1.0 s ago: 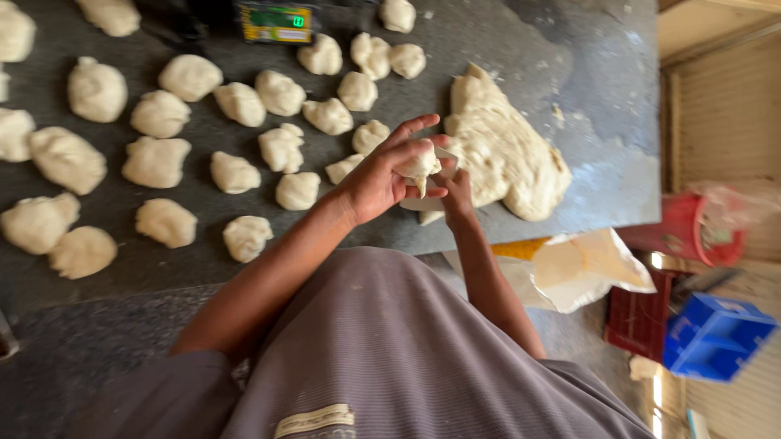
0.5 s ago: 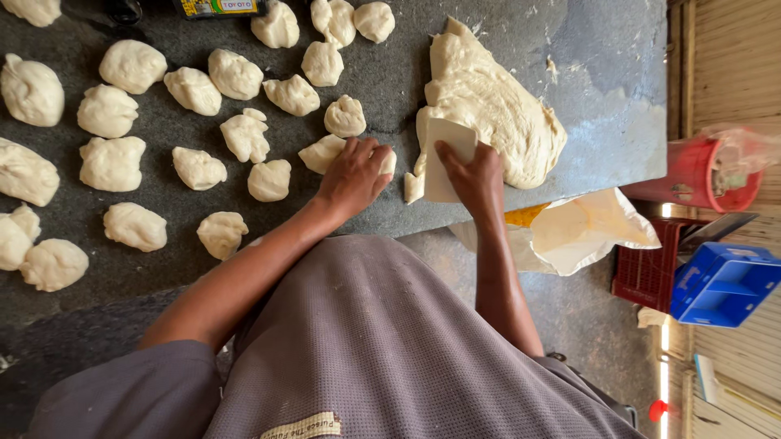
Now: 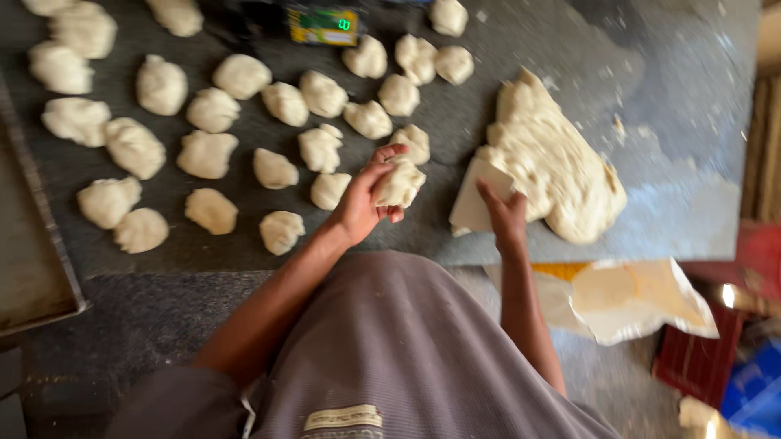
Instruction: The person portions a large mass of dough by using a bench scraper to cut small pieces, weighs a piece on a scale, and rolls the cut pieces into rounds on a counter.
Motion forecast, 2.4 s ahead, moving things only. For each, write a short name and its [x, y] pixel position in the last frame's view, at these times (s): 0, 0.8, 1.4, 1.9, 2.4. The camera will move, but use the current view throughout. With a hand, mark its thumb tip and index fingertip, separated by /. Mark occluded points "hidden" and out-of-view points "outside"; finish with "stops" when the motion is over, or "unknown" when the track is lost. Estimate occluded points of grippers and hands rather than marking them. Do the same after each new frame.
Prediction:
small dough piece: [399, 183] [257, 170] [155, 29] stops
white plastic bench scraper: [481, 195] [472, 213] [495, 213] [486, 199] [483, 205]
left hand: [391, 165]/[408, 158] [209, 128]/[237, 153] [150, 24]/outside [239, 112]/[238, 98] [355, 164]/[352, 145]
right hand: [480, 183]/[483, 185] [474, 201]/[483, 197] [494, 195]/[508, 193] [489, 185]/[508, 184] [487, 189]/[485, 191]

